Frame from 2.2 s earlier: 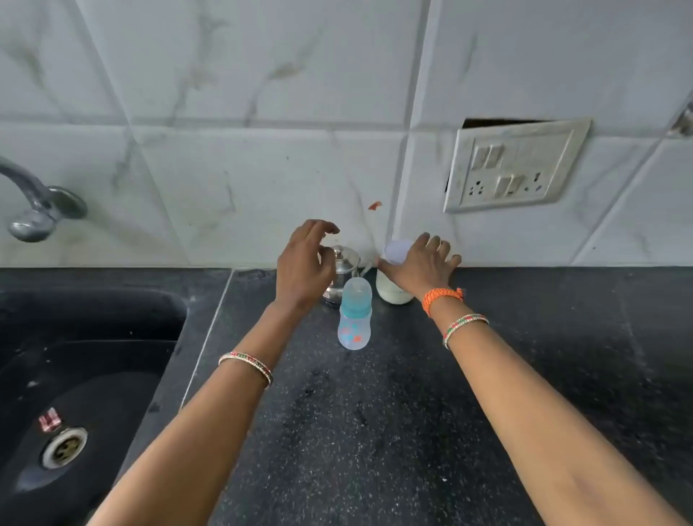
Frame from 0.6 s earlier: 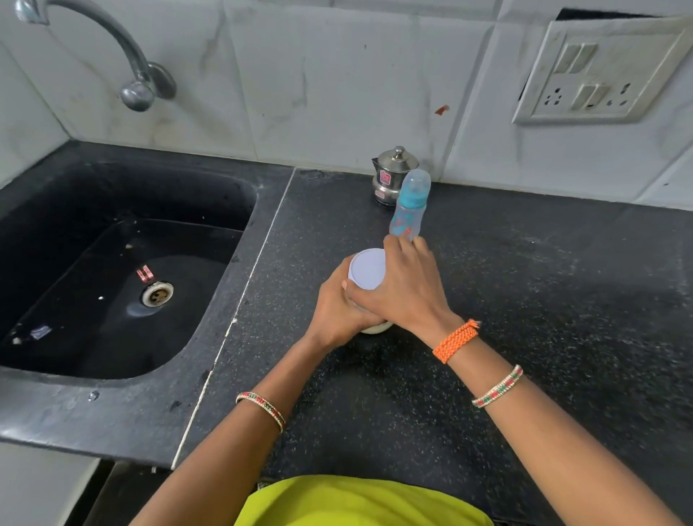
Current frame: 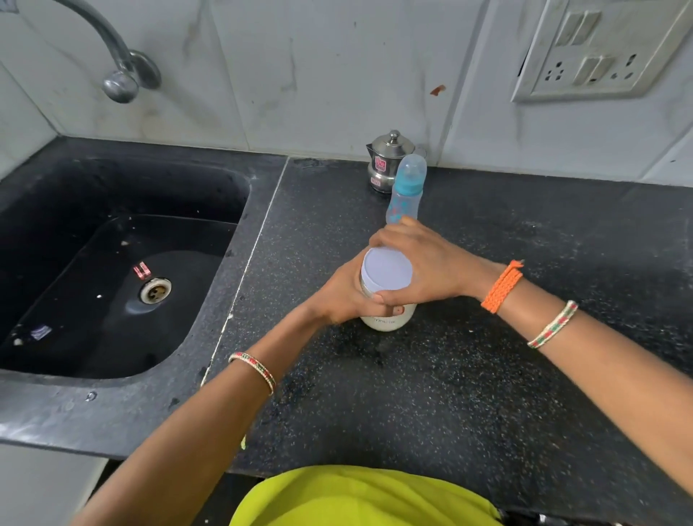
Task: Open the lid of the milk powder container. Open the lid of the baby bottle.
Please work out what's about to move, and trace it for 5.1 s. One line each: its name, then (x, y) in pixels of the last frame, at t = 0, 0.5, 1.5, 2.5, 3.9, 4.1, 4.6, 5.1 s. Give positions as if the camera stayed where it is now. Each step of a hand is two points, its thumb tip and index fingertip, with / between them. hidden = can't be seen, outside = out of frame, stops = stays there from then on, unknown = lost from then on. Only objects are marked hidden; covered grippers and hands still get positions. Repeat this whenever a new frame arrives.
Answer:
clear milk powder jar: (387, 305) (392, 303) (392, 304) (386, 299) (440, 290) (440, 290) (481, 282) (483, 281)
round lavender jar lid: (387, 269) (385, 268) (390, 274) (403, 269) (451, 225) (468, 241) stops
teal bottle ring with nipple: (408, 185) (408, 185) (408, 185) (408, 185) (408, 185) (408, 185) (408, 185) (383, 217)
mint green measuring scoop: hidden hidden hidden hidden (449, 277) (449, 277) (488, 272) hidden
left hand: (403, 312)/(397, 254) (405, 315)/(394, 261) (409, 316)/(390, 254) (402, 287)/(430, 241) (430, 201)/(437, 223) (416, 225)/(411, 233) (449, 249)/(462, 256) (397, 207)/(382, 181)
right hand: (373, 298)/(370, 251) (376, 281)/(389, 251) (405, 302)/(353, 241) (370, 314)/(394, 255) (470, 225)/(463, 228) (490, 240)/(484, 242) (496, 230)/(488, 233) (383, 178)/(403, 144)

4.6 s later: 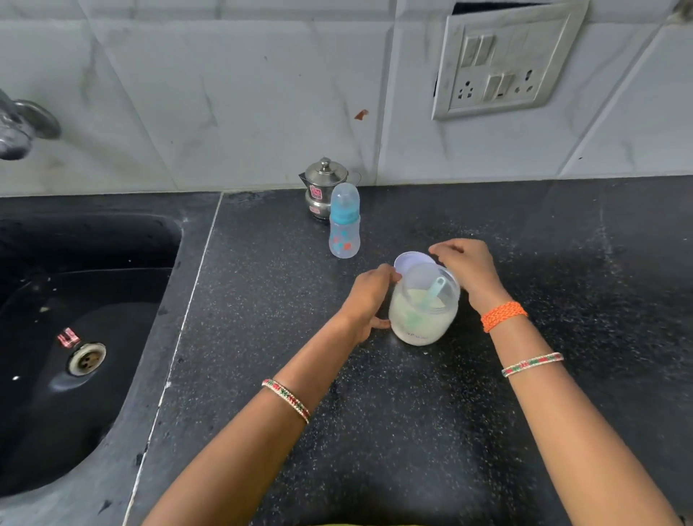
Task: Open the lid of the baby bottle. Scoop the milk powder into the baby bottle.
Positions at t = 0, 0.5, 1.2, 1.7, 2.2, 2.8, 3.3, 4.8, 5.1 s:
printed plastic baby bottle: (344, 239) (344, 238) (295, 336) (292, 328) (303, 305) (321, 356) (311, 330) (283, 313) (283, 313)
clear domed bottle cap: (345, 197) (338, 196) (286, 291) (340, 286) hidden hidden hidden hidden (353, 304)
teal bottle ring with nipple: (344, 215) (322, 251) (284, 312) (285, 305) (302, 276) (308, 300) (296, 284) hidden (341, 335)
mint green measuring scoop: (432, 293) hidden hidden (435, 303) (435, 303) (435, 303) (435, 303) (435, 292) (432, 276)
left hand: (391, 275)/(405, 280) (335, 238)/(316, 212) (310, 325)/(304, 303) (313, 335)/(295, 303) (323, 308)/(309, 289) (349, 369)/(360, 325) (334, 329)/(341, 305) (404, 318)/(386, 263) (371, 295)/(381, 263)
right hand: (435, 248)/(428, 251) (316, 210)/(332, 173) (295, 312)/(262, 306) (343, 296)/(341, 264) (266, 278)/(284, 282) (292, 322)/(250, 289) (281, 293)/(265, 274) (448, 285)/(441, 269) (443, 263)/(442, 255)

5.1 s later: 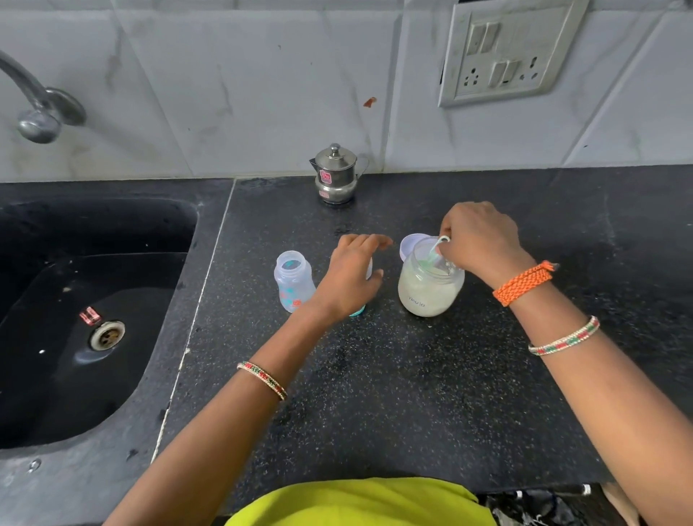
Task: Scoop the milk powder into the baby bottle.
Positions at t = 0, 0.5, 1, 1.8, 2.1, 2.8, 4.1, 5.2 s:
mint green measuring scoop: (436, 249) (432, 264) (438, 260) (431, 220) (337, 220) (298, 247) (406, 207) (431, 266)
left hand: (378, 269)/(388, 239) (378, 276)/(392, 253) (373, 279)/(389, 261) (327, 259)/(346, 244) (259, 273)/(245, 243) (308, 294)/(284, 260) (315, 289)/(282, 244) (371, 287)/(390, 265)
right hand: (448, 238)/(447, 231) (430, 263)/(437, 265) (447, 247)/(456, 258) (451, 202)/(448, 219) (358, 199)/(364, 213) (311, 228)/(310, 228) (438, 200)/(440, 190) (428, 257)/(419, 261)

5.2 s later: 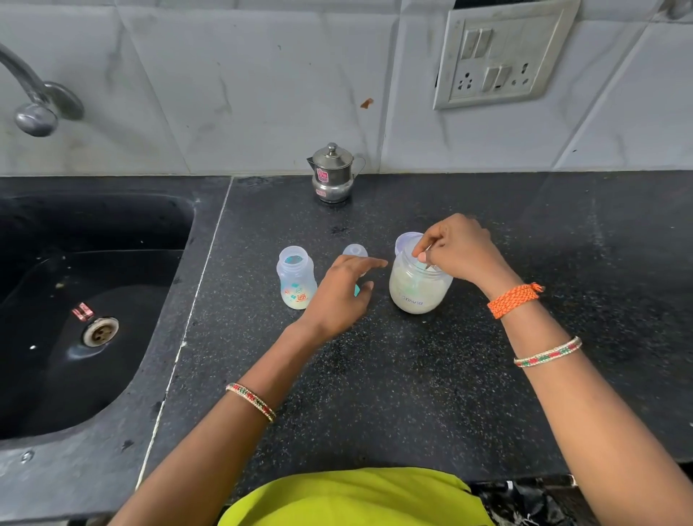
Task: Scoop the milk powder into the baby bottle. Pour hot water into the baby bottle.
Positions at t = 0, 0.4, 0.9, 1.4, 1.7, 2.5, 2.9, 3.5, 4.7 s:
mint green measuring scoop: (426, 260) (432, 248) (336, 215) (299, 232) (295, 242) (294, 265) (379, 210) (433, 251) (427, 258)
left hand: (367, 282)/(385, 260) (354, 278)/(377, 263) (255, 279)/(255, 260) (259, 291)/(256, 270) (267, 292)/(260, 268) (308, 290)/(291, 269) (314, 305)/(281, 262) (335, 257)/(328, 236) (286, 193)/(296, 180)
right hand: (422, 253)/(414, 256) (447, 220)/(438, 223) (354, 187)/(345, 184) (311, 208)/(297, 205) (302, 221)/(286, 219) (303, 255)/(293, 252) (408, 191)/(406, 180) (424, 243)/(432, 247) (359, 164)/(362, 167)

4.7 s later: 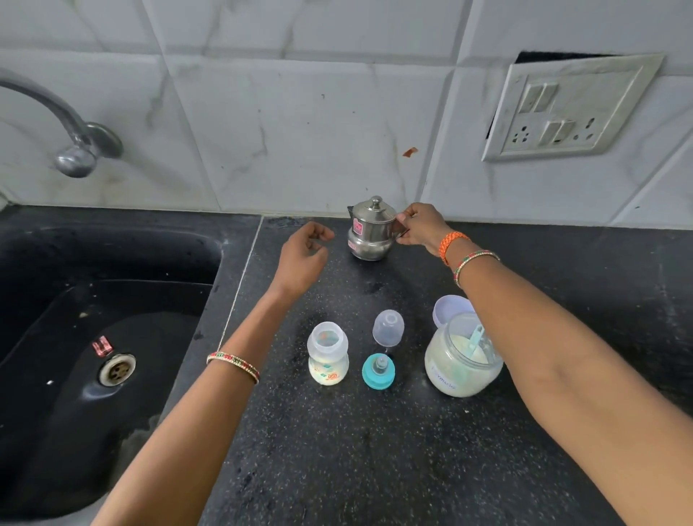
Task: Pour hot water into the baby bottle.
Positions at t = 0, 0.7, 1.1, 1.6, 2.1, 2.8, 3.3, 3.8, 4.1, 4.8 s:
printed plastic baby bottle: (328, 356) (328, 351) (330, 346) stops
small steel kettle: (371, 230) (376, 299) (385, 315) (387, 328) (388, 328) (387, 329) (392, 322) (399, 317) (400, 313) (406, 310)
left hand: (319, 251)/(332, 238) (327, 375)/(310, 328) (321, 384)/(314, 356) (319, 384)/(313, 354) stops
right hand: (398, 217)/(402, 221) (405, 247)/(408, 252) (407, 261)/(409, 262) (401, 264)/(399, 265) (393, 265)/(392, 263) (388, 258)/(387, 262) (396, 247)/(394, 252) (403, 242)/(401, 246) (404, 237)/(401, 239) (412, 229)/(408, 234)

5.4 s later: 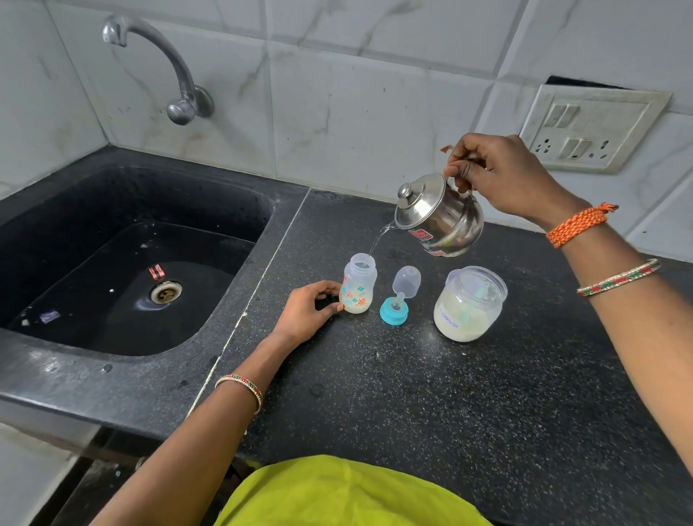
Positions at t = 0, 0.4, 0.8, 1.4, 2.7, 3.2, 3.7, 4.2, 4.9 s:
small steel kettle: (439, 216) (439, 216) (433, 220) (420, 233) (427, 224) (427, 228) (421, 234) stops
right hand: (452, 165)/(448, 168) (452, 165)/(448, 169) (436, 173)/(439, 176) (417, 188)/(422, 186) (431, 174)/(431, 174) (427, 177)/(429, 176) (412, 185)/(414, 188) (413, 186)/(413, 188) (409, 191)/(409, 192)

